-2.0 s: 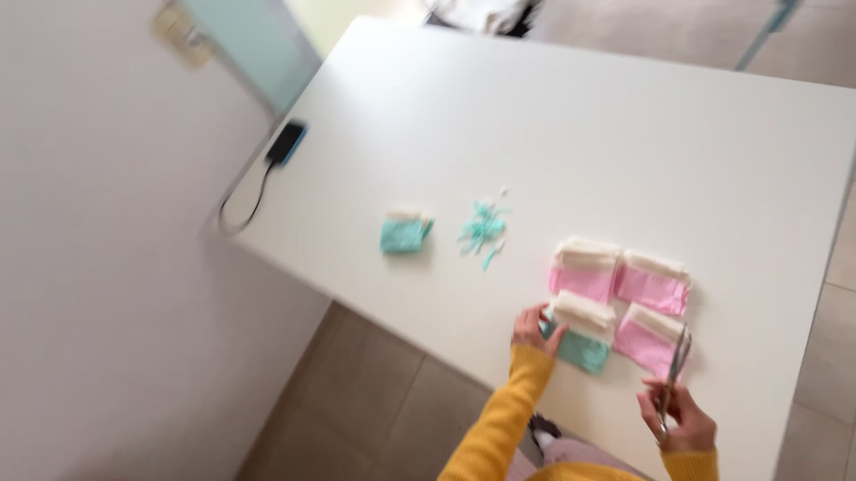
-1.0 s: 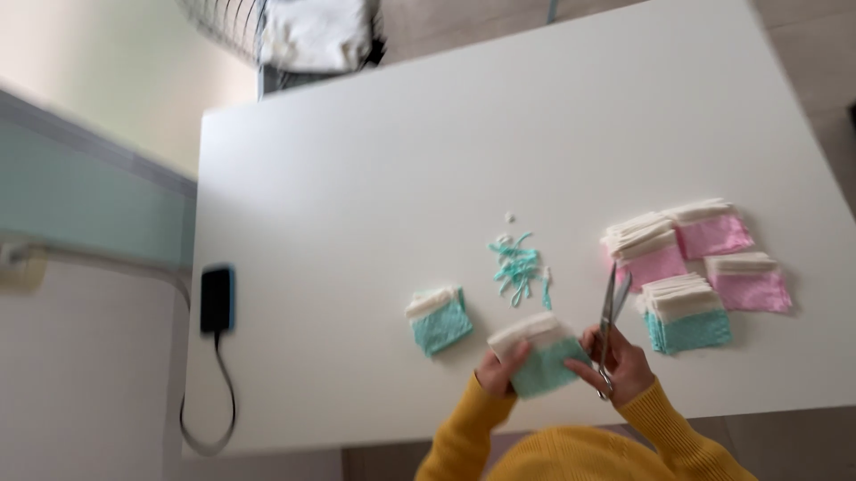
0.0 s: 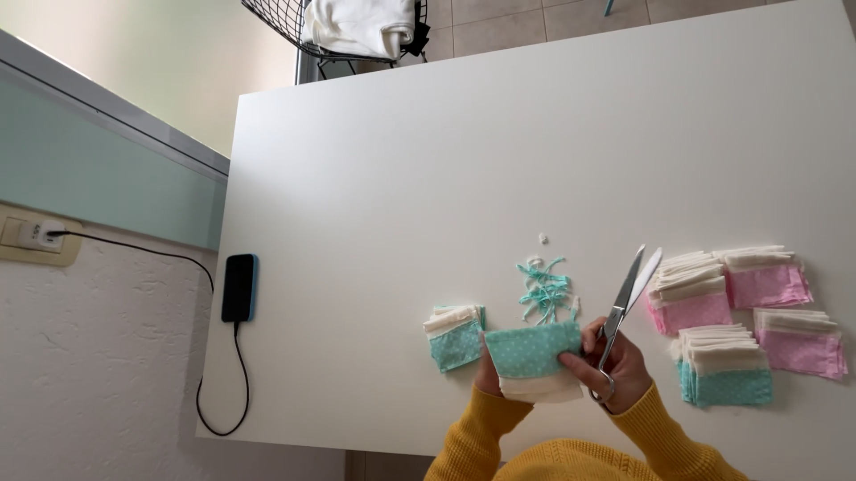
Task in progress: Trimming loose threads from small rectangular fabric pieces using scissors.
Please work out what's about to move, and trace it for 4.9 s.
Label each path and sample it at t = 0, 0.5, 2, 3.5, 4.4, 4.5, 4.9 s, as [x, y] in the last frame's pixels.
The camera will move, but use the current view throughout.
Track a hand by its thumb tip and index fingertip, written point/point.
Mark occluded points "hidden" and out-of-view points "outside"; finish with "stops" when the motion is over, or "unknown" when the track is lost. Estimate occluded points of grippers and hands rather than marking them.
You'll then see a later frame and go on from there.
metal scissors: [617, 318] [592, 393] [574, 384] [572, 375] [582, 328] [576, 314] [588, 306]
teal and cream fabric piece: [535, 359] [520, 333] [519, 341] [526, 348] [521, 350] [524, 362] [517, 334]
left hand: [482, 338]/[533, 336] [500, 329]/[504, 325] [500, 341]/[503, 338] [505, 343]/[511, 348] [507, 339]/[513, 344] [515, 352]/[523, 358] [468, 327]/[498, 317]
right hand: [567, 362]/[591, 350] [580, 432]/[578, 404] [560, 425]/[570, 408] [550, 408]/[567, 409] [568, 360]/[563, 348] [557, 349]/[552, 338] [549, 334]/[564, 329]

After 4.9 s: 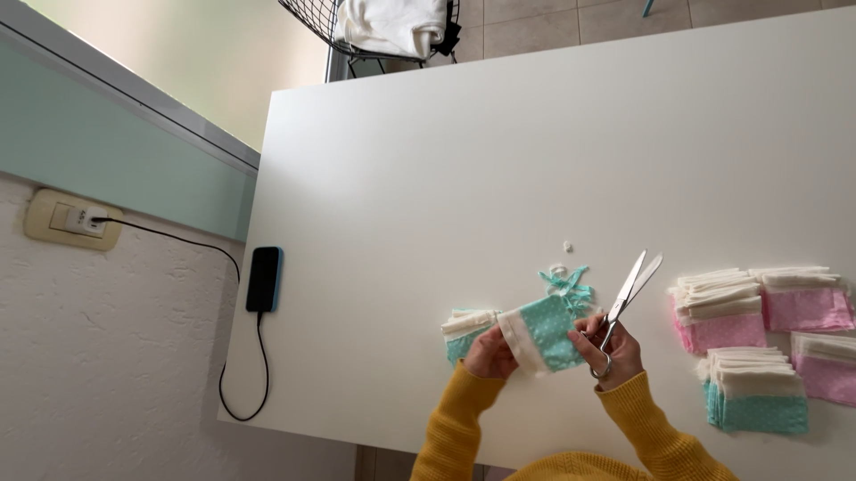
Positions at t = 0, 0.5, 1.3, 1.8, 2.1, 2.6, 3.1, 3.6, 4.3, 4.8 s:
metal scissors: [617, 310] [591, 392] [582, 375] [584, 379] [583, 370] [585, 370] [586, 361] [582, 353] [678, 419] [829, 459]
teal and cream fabric piece: [540, 335] [529, 322] [527, 322] [530, 323] [535, 331] [539, 332] [545, 343] [542, 340] [479, 333] [479, 333]
teal and cream fabric piece: [761, 398] [761, 398] [761, 398] [761, 398] [761, 398] [761, 398] [761, 398] [761, 398] [761, 398] [765, 375]
left hand: [491, 326]/[522, 317] [509, 312]/[515, 320] [502, 312]/[509, 324] [505, 314]/[512, 325] [512, 321]/[520, 332] [516, 322]/[526, 328] [524, 331]/[536, 341] [525, 329]/[534, 336] [651, 338]/[649, 330] [710, 362]/[710, 354]
right hand: [574, 337]/[591, 332] [579, 427]/[585, 410] [565, 413]/[580, 405] [566, 413]/[583, 409] [565, 406]/[580, 400] [566, 400]/[584, 398] [567, 391]/[582, 382] [562, 383]/[580, 387] [642, 428]/[642, 429] [769, 452]/[782, 450]

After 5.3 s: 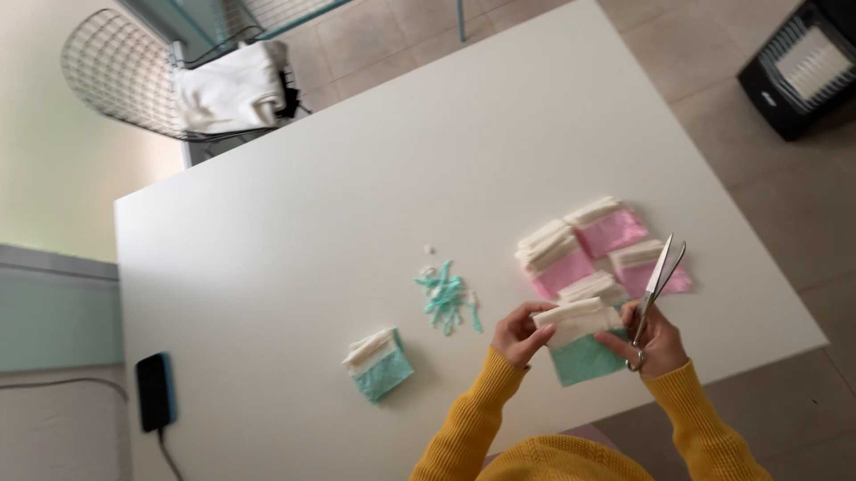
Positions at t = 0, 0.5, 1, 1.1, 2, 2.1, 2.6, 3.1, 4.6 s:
metal scissors: [650, 299] [523, 374] [508, 363] [509, 358] [508, 358] [505, 356] [505, 359] [502, 355] [501, 369]
teal and cream fabric piece: [584, 342] [420, 342] [418, 336] [419, 329] [430, 343] [430, 344] [436, 345] [435, 344] [399, 339]
left hand: [549, 329]/[550, 314] [417, 331]/[431, 318] [418, 331]/[427, 317] [418, 327]/[430, 313] [426, 339]/[440, 325] [428, 341]/[441, 328] [432, 341]/[445, 330] [435, 343]/[447, 329] [398, 345]/[408, 326]
right hand: [605, 338]/[626, 322] [524, 426]/[517, 391] [505, 408]/[504, 385] [508, 406]/[508, 384] [504, 402]/[511, 384] [500, 400]/[507, 381] [500, 396]/[513, 384] [494, 392]/[505, 381] [508, 415]/[502, 397]

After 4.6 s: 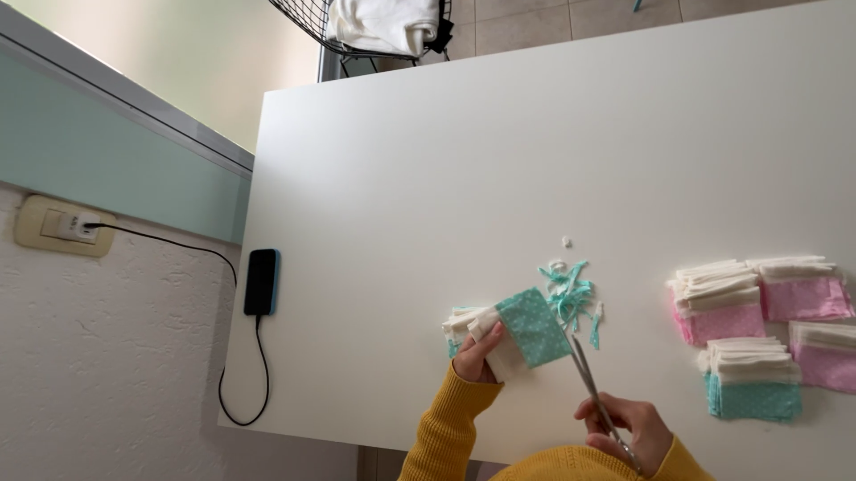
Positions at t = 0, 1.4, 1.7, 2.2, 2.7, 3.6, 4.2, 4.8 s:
metal scissors: [593, 391] [592, 387] [592, 382] [591, 385] [590, 379] [602, 377] [745, 451] [773, 434]
teal and cream fabric piece: [523, 333] [539, 347] [543, 349] [545, 358] [551, 358] [485, 337] [470, 337] [470, 337]
teal and cream fabric piece: [756, 383] [756, 383] [756, 383] [756, 383] [756, 383] [756, 383] [756, 383] [743, 369]
left hand: [497, 329]/[510, 313] [512, 335]/[527, 325] [514, 338]/[531, 328] [518, 344]/[537, 336] [529, 342]/[543, 337] [482, 332]/[482, 320] [686, 360]/[685, 337] [664, 354]/[659, 347]
right hand: [588, 441]/[584, 419] [575, 426]/[589, 409] [574, 417]/[590, 407] [574, 420]/[587, 408] [572, 406]/[585, 396] [587, 400]/[594, 405] [698, 451]/[699, 449] [725, 432]/[730, 431]

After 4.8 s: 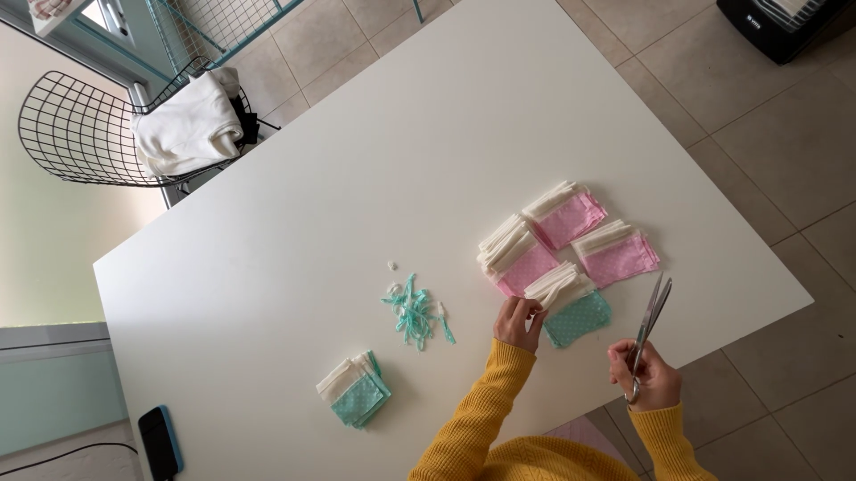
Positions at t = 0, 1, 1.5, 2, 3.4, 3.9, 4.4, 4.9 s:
metal scissors: [643, 335] [654, 312] [564, 295] [511, 350] [504, 374] [489, 369] [489, 364] [486, 358]
teal and cream fabric piece: [570, 307] [582, 340] [474, 371] [374, 395] [391, 381] [402, 382] [397, 380] [408, 380]
left hand: [543, 311]/[535, 308] [569, 345]/[554, 343] [453, 344]/[455, 326] [401, 369]/[411, 349] [419, 362]/[426, 350] [428, 367]/[434, 357] [427, 364]/[432, 353] [434, 365]/[442, 360]
right hand: [611, 354]/[615, 351] [607, 335]/[629, 324] [527, 345]/[549, 329] [509, 385]/[510, 374] [503, 415]/[517, 403] [488, 411]/[495, 392] [482, 398]/[498, 389] [483, 395]/[497, 385]

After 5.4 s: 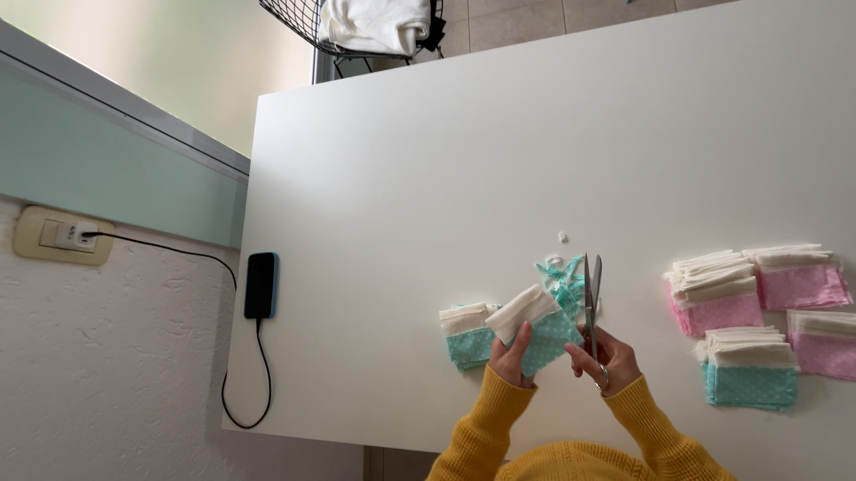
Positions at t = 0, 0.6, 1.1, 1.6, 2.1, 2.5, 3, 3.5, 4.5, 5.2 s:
metal scissors: [591, 318] [525, 393] [616, 356] [588, 382] [586, 385] [592, 388] [592, 388] [592, 378] [589, 368] [580, 369]
teal and cream fabric piece: [536, 330] [549, 334] [536, 333] [528, 323] [526, 323] [530, 323] [534, 329] [538, 333] [547, 343] [474, 334]
left hand: [522, 328]/[528, 321] [475, 330]/[548, 333] [518, 333]/[533, 323] [511, 330]/[519, 313] [510, 328]/[516, 299] [515, 330]/[519, 296] [519, 333]/[526, 303] [525, 337]/[528, 305] [530, 347]/[536, 320] [473, 326]/[467, 319]
right hand: [567, 348]/[569, 335] [553, 355]/[544, 347] [587, 381]/[590, 360] [570, 419]/[582, 404] [569, 424]/[581, 408] [573, 422]/[588, 410] [575, 428]/[587, 413] [571, 411]/[587, 405] [566, 395]/[583, 396] [569, 386]/[570, 396]

